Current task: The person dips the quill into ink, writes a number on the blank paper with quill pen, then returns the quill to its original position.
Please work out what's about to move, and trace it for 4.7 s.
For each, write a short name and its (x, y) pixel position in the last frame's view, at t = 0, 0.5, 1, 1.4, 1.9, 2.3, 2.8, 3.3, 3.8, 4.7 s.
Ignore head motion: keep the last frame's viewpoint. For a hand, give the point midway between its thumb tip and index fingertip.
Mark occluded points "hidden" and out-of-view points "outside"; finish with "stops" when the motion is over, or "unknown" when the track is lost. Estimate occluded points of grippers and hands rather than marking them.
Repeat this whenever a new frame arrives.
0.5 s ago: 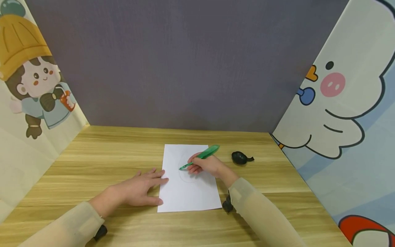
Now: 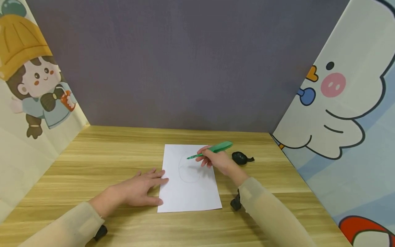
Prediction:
green feather quill pen: (210, 150) (225, 151) (235, 152) (242, 153) (254, 152) (251, 154) (252, 157) (259, 159) (260, 162) (257, 170)
right hand: (201, 154) (215, 152) (226, 153) (231, 153) (243, 150) (247, 153) (254, 150) (258, 152) (263, 157) (259, 166)

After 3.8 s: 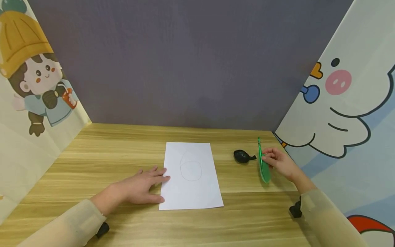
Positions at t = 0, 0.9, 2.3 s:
green feather quill pen: (262, 161) (259, 168) (258, 171)
right hand: (265, 155) (262, 165) (261, 164)

